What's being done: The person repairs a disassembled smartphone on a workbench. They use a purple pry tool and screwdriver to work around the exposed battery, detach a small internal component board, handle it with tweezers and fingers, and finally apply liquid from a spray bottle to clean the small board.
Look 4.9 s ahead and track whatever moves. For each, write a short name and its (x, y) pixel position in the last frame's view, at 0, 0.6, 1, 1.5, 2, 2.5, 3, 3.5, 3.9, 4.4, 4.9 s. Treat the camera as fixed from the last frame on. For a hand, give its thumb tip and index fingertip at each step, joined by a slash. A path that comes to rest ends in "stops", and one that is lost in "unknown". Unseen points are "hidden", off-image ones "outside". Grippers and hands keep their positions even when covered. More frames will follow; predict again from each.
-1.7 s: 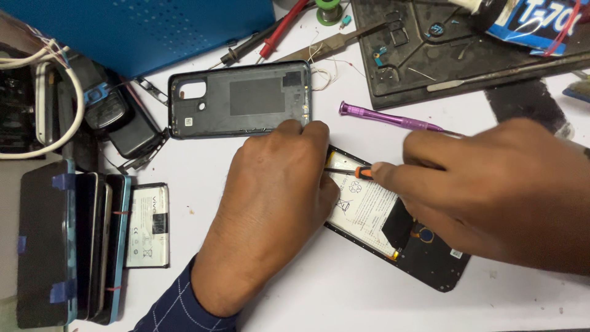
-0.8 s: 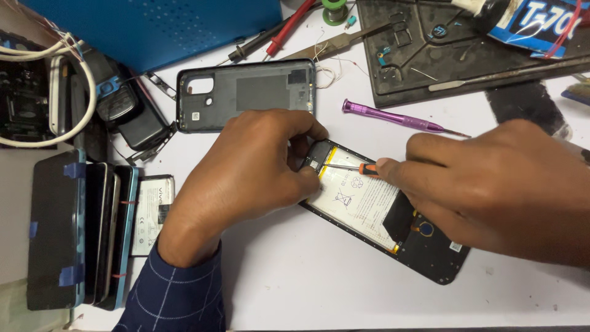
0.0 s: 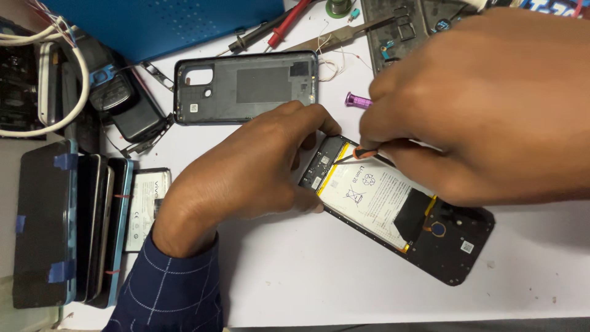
orange and black screwdriver: (367, 152) (385, 170) (386, 173) (402, 158) (450, 113) (462, 96) (459, 70) (433, 102) (461, 65) (488, 8) (486, 43)
small black speaker board: (322, 164) (322, 164) (322, 164) (319, 165) (321, 169) (348, 132) (376, 95) (393, 120) (395, 129) stops
left hand: (316, 209)/(326, 140) (320, 209)/(327, 145) (313, 206)/(325, 145) (316, 201)/(343, 133) (318, 206)/(337, 134) (318, 132)/(325, 137) (343, 84)/(357, 84) (254, 22)/(250, 25) (236, 90)/(243, 88) (242, 110)/(239, 108) (242, 103)/(237, 103)
right hand: (396, 158)/(369, 145) (430, 206)/(399, 166) (425, 208)/(396, 172) (429, 171)/(404, 151) (437, 130)/(451, 110) (445, 113)/(461, 96) (424, 94)/(426, 81) (423, 124)/(447, 128) (453, 85)/(475, 51) (497, 27)/(509, 3) (507, 56)/(505, 34)

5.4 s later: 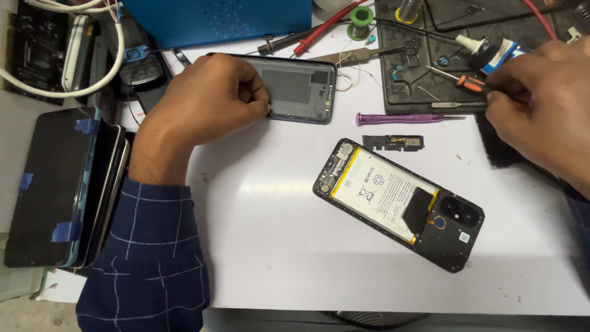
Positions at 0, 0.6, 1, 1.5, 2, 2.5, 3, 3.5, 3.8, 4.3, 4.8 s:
purple precision screwdriver: (407, 118) (407, 118) (405, 117) (404, 121) (425, 86) (511, 154) (507, 155) (506, 151) (507, 150) (498, 152) (507, 129)
left hand: (258, 108)/(256, 104) (265, 102)/(257, 104) (271, 71)/(268, 85) (287, 72)/(298, 64) (343, 99)/(350, 102) (368, 100)/(375, 123) (374, 103)/(373, 129) (376, 103)/(375, 130) (377, 106)/(376, 130) (374, 110)/(372, 129) (359, 89)/(377, 113)
right hand: (494, 94)/(500, 84) (434, 121)/(430, 104) (423, 130)/(420, 116) (422, 132)/(425, 118) (442, 114)/(453, 103) (466, 149)/(464, 123) (456, 150)/(451, 124) (458, 146)/(454, 120) (461, 147)/(454, 123) (439, 150)/(436, 124) (462, 132)/(459, 115)

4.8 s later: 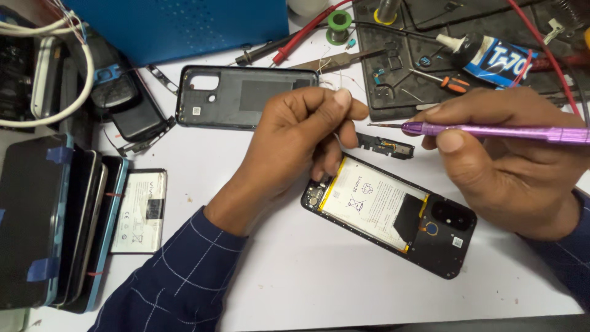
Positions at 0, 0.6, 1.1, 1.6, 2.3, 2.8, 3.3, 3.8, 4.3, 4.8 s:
opened smartphone with exposed white battery: (388, 213) (392, 211) (391, 211) (391, 211) (391, 211) (391, 211) (381, 230) (328, 225) (315, 210) (317, 210)
purple precision screwdriver: (493, 131) (471, 137) (474, 135) (470, 123) (461, 95) (448, 145) (408, 131) stops
left hand: (342, 95)/(363, 119) (314, 209)/(341, 155) (357, 173)/(358, 130) (297, 114)/(295, 107) (314, 150)/(309, 113) (310, 227)/(327, 140) (304, 198)/(317, 139) (318, 151)/(310, 147) (343, 204)/(335, 161) (335, 210)/(341, 170)
right hand: (448, 135)/(445, 118) (457, 147)/(444, 124) (447, 148)/(439, 127) (456, 123)/(440, 118) (426, 117)/(428, 122) (439, 166)/(461, 155) (405, 238)/(421, 211) (368, 261)/(379, 237) (420, 156)/(417, 149) (411, 161)/(409, 153)

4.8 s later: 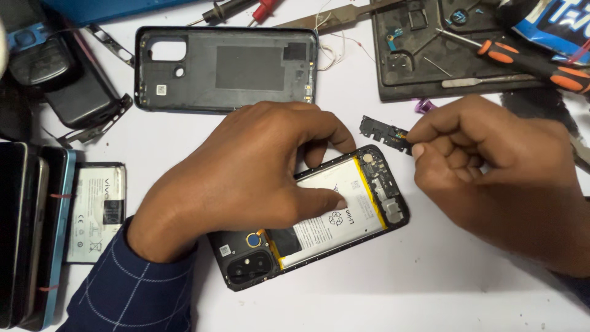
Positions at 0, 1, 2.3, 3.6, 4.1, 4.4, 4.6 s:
left hand: (331, 208)/(340, 159) (333, 203)/(334, 163) (330, 203)/(333, 161) (330, 203)/(327, 167) (330, 203)/(327, 167) (324, 170)/(330, 159) (324, 154)/(330, 152)
right hand: (425, 147)/(424, 137) (414, 165)/(412, 150) (413, 162)/(411, 152) stops

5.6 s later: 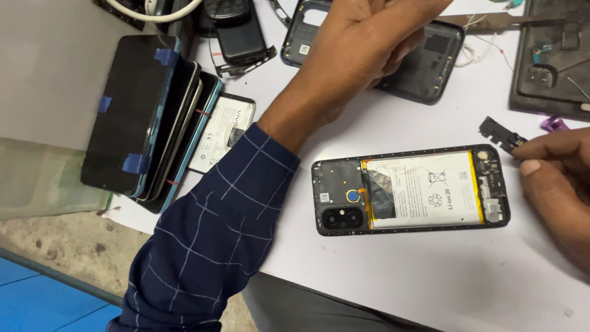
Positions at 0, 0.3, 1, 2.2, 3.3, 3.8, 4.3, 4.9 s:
left hand: outside/(412, 57) outside/(409, 55) (449, 4)/(428, 56) (450, 3)/(423, 58) (439, 0)/(401, 40) (413, 10)/(404, 24) (411, 18)/(400, 31) (437, 46)/(420, 51)
right hand: (534, 169)/(528, 155) (540, 168)/(531, 155) (540, 168)/(532, 155) (539, 165)/(532, 154) (517, 170)/(513, 156) (500, 169)/(490, 157) (495, 167)/(487, 157) (499, 164)/(494, 148)

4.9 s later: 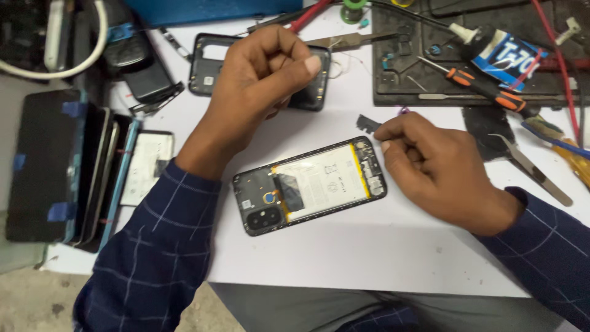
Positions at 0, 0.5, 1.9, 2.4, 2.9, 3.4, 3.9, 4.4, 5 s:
left hand: (312, 65)/(303, 69) (311, 45)/(299, 51) (340, 104)/(323, 98) (344, 133)/(334, 123) (344, 147)/(334, 136) (338, 156)/(339, 140) (333, 170)/(338, 146) (335, 172)/(339, 144) (331, 169)/(334, 146)
right hand: (388, 147)/(383, 134) (392, 139)/(388, 127) (394, 152)/(391, 143) (401, 147)/(394, 140) (406, 139)/(404, 125) (404, 141)/(403, 128) (393, 162)/(379, 146) (393, 166)/(377, 155) (452, 130)/(457, 125)

